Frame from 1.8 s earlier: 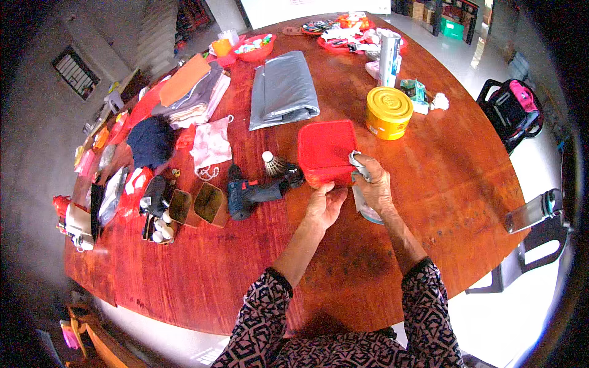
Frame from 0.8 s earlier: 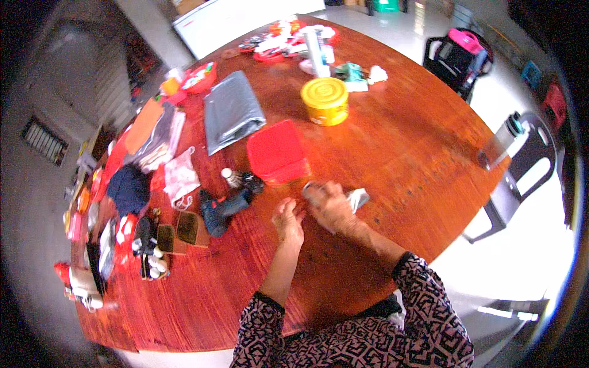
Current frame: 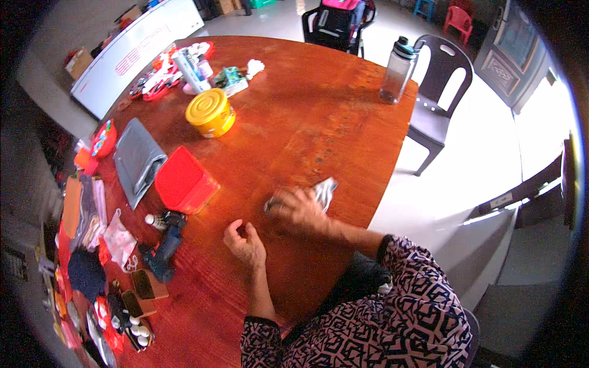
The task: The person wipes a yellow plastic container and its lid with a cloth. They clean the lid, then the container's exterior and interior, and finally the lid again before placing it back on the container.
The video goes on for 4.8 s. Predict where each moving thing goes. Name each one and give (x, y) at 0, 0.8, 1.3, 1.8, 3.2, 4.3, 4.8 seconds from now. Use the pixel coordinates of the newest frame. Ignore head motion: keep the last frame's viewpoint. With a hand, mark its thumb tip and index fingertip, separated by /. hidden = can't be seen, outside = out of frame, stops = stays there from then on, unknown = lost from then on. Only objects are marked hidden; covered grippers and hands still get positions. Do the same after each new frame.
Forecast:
grey-white cloth: (311, 196) (365, 119) stops
dark panelled door: (525, 193) (525, 193) (525, 193) (525, 193) (558, 144) (548, 179) (556, 188)
left hand: (249, 225)/(239, 222) (265, 207)/(248, 200) (334, 185)/(326, 164) (347, 196)/(331, 171) (383, 154)/(355, 130) (371, 150)/(346, 131) (376, 149)/(352, 130)
right hand: (287, 219)/(273, 206) (305, 184)/(313, 144) (378, 281)/(377, 284) (390, 255)/(389, 259) (517, 205)/(518, 201) (553, 210)/(552, 208) (552, 233)/(555, 229)

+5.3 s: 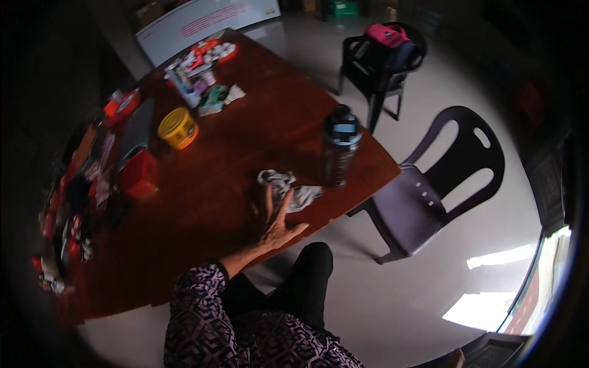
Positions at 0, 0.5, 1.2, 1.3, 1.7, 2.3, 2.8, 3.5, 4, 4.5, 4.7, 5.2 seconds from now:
grey-white cloth: (288, 190) (288, 190) (267, 195) (269, 194) (261, 201) (261, 201) (261, 201) (261, 201) (261, 201) (264, 198) (230, 230) (224, 222)
round yellow container: (182, 134) (182, 134) (182, 134) (182, 134) (187, 137) (184, 143) (186, 202) (209, 230) stops
round yellow lid: (173, 123) (173, 123) (173, 123) (173, 123) (178, 124) (173, 129) (174, 194) (198, 224) (201, 229) stops
left hand: (306, 227)/(290, 190) (264, 228)/(256, 211) (177, 136)/(169, 144) (175, 132)/(170, 142) (184, 135)/(169, 140) (184, 141)/(173, 140) (189, 219)/(174, 204) (190, 230)/(191, 220) (196, 233)/(194, 217) stops
right hand: (454, 352)/(462, 348) (296, 229)/(288, 201) (257, 218)/(249, 197) (258, 220)/(250, 199) (205, 143)/(218, 127) (190, 129)/(203, 115) (204, 207)/(218, 183) (228, 227)/(236, 208) (242, 226)/(244, 211) (260, 205)/(261, 192) (236, 242)/(230, 221) (232, 223)/(222, 207)

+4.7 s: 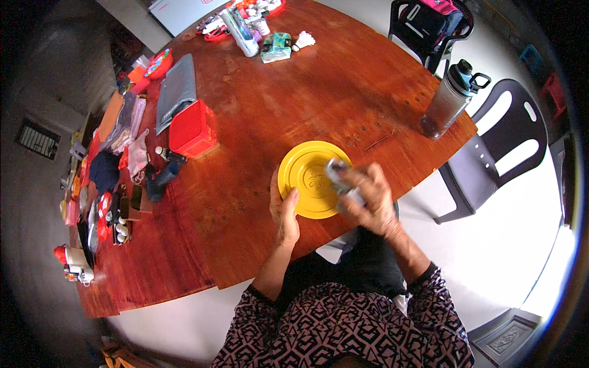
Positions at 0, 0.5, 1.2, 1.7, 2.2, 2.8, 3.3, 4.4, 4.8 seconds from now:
grey-white cloth: (342, 180) (333, 171) (329, 187) (344, 170) (335, 216) (323, 194) (357, 173) (344, 205) (332, 189)
round yellow container: (315, 183) (314, 184) (323, 186) (323, 184) (324, 179) (330, 182) (329, 184) (332, 186) (321, 183)
round yellow lid: (315, 179) (315, 179) (338, 173) (333, 179) (340, 173) (347, 174) (343, 186) (340, 185) (343, 176)
left hand: (291, 190)/(279, 170) (296, 192)/(282, 167) (325, 196)/(300, 163) (340, 194)/(310, 162) (323, 182)/(306, 163) (322, 193)/(302, 164) (322, 193)/(303, 163) (316, 184)/(298, 164) (319, 189)/(298, 166)
right hand: (347, 196)/(345, 170) (340, 173)/(334, 153) (334, 192)/(323, 174) (351, 178)/(344, 160) (343, 216)/(328, 208) (333, 200)/(323, 181) (359, 168)/(364, 145) (348, 207)/(349, 186) (335, 185)/(334, 162)

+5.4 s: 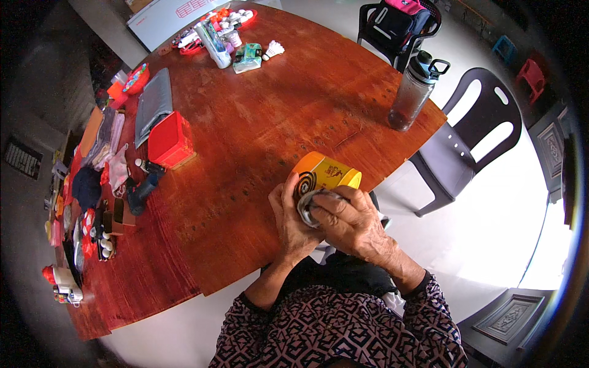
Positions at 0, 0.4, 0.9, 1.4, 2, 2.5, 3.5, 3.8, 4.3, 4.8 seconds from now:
grey-white cloth: (311, 208) (358, 193) (331, 201) (302, 197) (365, 188) (343, 193) (324, 190) (309, 176) (299, 169) (327, 196)
round yellow container: (321, 179) (325, 195) (320, 202) (330, 181) (304, 189) (296, 191) (277, 188) (272, 187) (275, 191) (275, 192)
round yellow lid: (350, 183) (348, 202) (354, 196) (359, 190) (331, 205) (319, 207) (297, 195) (291, 193) (286, 194) (298, 197)
left hand: (336, 217)/(293, 175) (336, 222)/(306, 181) (342, 230)/(304, 185) (343, 226)/(300, 182) (324, 226)/(274, 185) (309, 223)/(266, 182) (279, 211)/(249, 186) (287, 208)/(252, 182) (282, 212)/(252, 184) (273, 212)/(248, 192)
right hand: (331, 224)/(320, 207) (358, 178)/(354, 168) (335, 198)/(329, 179) (318, 216)/(306, 200) (365, 172)/(361, 167) (344, 187)/(343, 171) (318, 200)/(330, 172) (304, 196)/(306, 171) (299, 178)/(299, 152) (323, 195)/(334, 171)

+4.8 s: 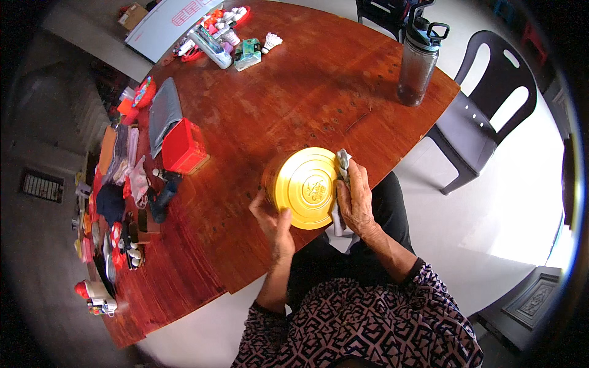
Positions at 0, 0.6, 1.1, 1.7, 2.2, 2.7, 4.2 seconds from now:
grey-white cloth: (341, 184) (281, 227) (326, 199) (328, 207) (309, 188) (298, 200) (330, 182)
round yellow container: (287, 186) (317, 183) (309, 210) (304, 195) (309, 209) (299, 181) (307, 175)
round yellow lid: (311, 189) (350, 191) (337, 228) (287, 201) (277, 206) (269, 193) (284, 177)
left hand: (286, 206)/(261, 189) (332, 234)/(284, 188) (327, 237)/(281, 188) (264, 210)/(279, 188) (255, 209)/(279, 186) (252, 204)/(278, 181) (269, 196)/(288, 176)
right hand: (338, 183)/(346, 157) (305, 240)/(293, 227) (308, 182)/(301, 171) (328, 209)/(321, 181) (297, 171)/(287, 160) (301, 213)/(292, 188) (304, 202)/(332, 156)

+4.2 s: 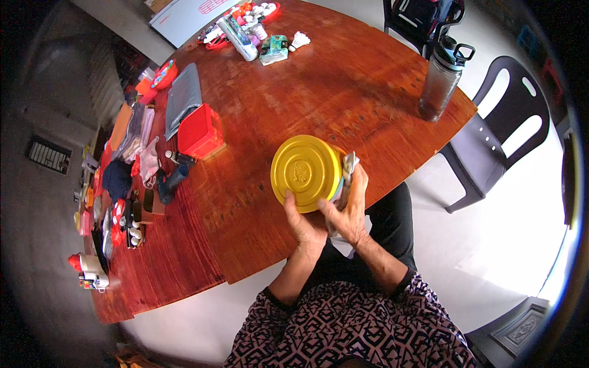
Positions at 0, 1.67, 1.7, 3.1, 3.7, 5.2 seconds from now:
grey-white cloth: (346, 184) (349, 180) (349, 182) (307, 177) (332, 166) (341, 158)
round yellow container: (324, 175) (318, 171) (317, 170) (312, 159) (311, 177) (337, 237)
round yellow lid: (302, 173) (316, 165) (316, 163) (281, 160) (287, 165) (351, 232)
left hand: (284, 190)/(305, 174) (337, 195)/(283, 163) (337, 192)/(283, 163) (287, 177)/(269, 174) (298, 192)/(270, 174) (360, 269)/(330, 200)
right hand: (319, 201)/(352, 159) (356, 146)/(349, 136) (356, 149)/(351, 137) (312, 201)/(300, 182) (328, 152)/(318, 137) (356, 274)/(337, 199)

